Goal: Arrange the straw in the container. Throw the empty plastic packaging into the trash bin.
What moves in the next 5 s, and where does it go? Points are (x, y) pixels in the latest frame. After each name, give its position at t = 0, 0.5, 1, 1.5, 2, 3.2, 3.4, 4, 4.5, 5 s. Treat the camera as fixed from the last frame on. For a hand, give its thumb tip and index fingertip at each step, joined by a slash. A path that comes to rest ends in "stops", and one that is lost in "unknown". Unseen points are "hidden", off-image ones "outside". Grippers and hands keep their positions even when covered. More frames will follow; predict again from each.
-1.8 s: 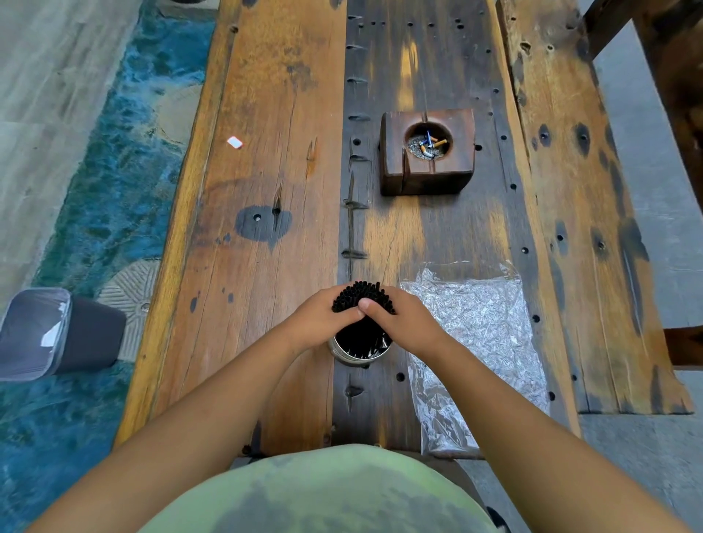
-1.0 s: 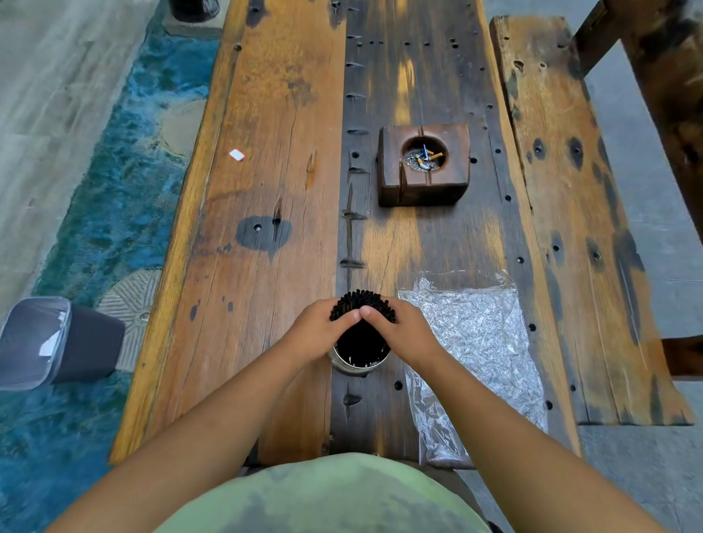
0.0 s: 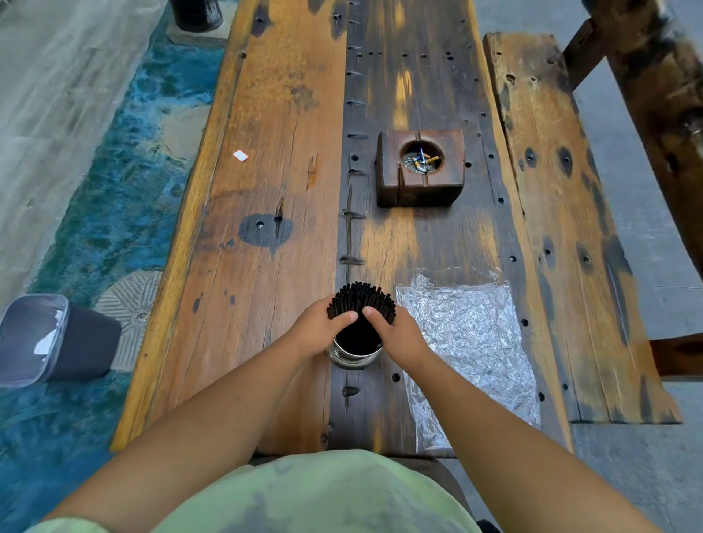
bundle of black straws: (360, 312) (361, 313) (332, 303) (328, 295) (351, 292) stops
clear plastic packaging: (470, 349) (470, 349) (470, 349) (470, 349) (470, 349) (470, 349) (470, 349) (470, 349) (470, 349) (467, 365)
left hand: (355, 312)/(356, 304) (353, 317)/(352, 306) (326, 307)/(326, 298) (324, 298)/(324, 290) (346, 296)/(344, 289) (326, 374)/(323, 364) (323, 400)/(332, 393) (354, 405)/(359, 404) (408, 373)/(397, 364) (416, 354)/(407, 357)
right hand: (365, 307)/(363, 309) (362, 309)/(363, 312) (331, 298)/(337, 306) (327, 290)/(334, 302) (353, 287)/(357, 298) (409, 370)/(404, 356) (413, 400)/(407, 392) (487, 425)/(490, 413) (536, 363)/(535, 353) (519, 354)/(529, 351)

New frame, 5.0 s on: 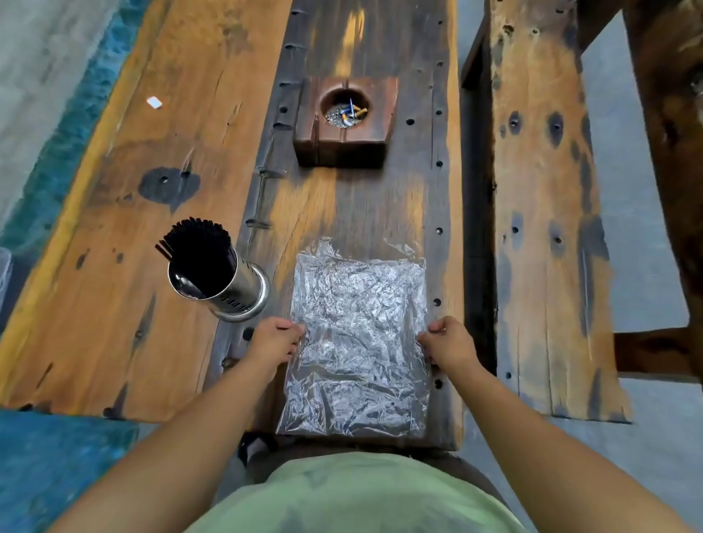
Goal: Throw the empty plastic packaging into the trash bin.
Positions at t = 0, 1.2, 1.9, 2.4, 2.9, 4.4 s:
clear plastic packaging: (358, 343) (384, 313) (378, 297) (356, 396) (380, 379) (199, 455)
left hand: (304, 327)/(298, 330) (268, 271)/(265, 232) (255, 252)/(259, 250) (318, 268)/(326, 264) (298, 305)/(303, 306) (70, 349)/(84, 364)
right hand: (420, 336)/(430, 333) (482, 270)/(483, 228) (493, 275)/(494, 266) (319, 279)/(323, 272) (386, 250)/(388, 269) (194, 330)/(215, 348)

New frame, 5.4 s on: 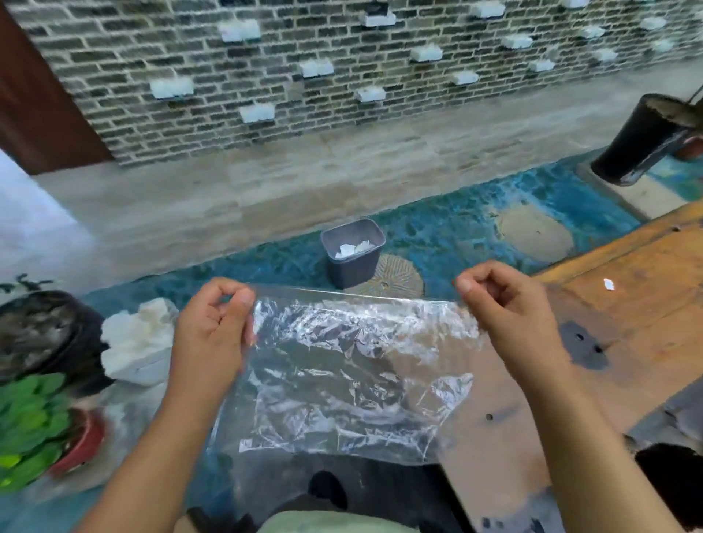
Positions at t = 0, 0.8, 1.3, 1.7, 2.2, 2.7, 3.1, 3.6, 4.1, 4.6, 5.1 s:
clear plastic packaging: (351, 374) (271, 251) (310, 179) (323, 166) (314, 143) (326, 120) (367, 89) (366, 90) (335, 88) (349, 128) (347, 211)
left hand: (246, 290)/(251, 308) (182, 206)/(190, 223) (262, 159)/(264, 166) (281, 157)/(275, 165) (278, 139)/(282, 140) (280, 98)/(296, 113) (316, 53)/(337, 81) (350, 96)/(337, 97) (316, 83)/(313, 81) (324, 126)/(323, 130) (328, 215)/(328, 215)
right hand: (456, 277)/(459, 292) (332, 229)/(342, 216) (354, 165)/(368, 169) (363, 164)/(362, 163) (348, 148)/(352, 145) (355, 123)/(357, 119) (384, 106)/(388, 105) (384, 112)/(390, 110) (366, 86)/(363, 91) (367, 138)/(368, 135) (365, 220)/(364, 216)

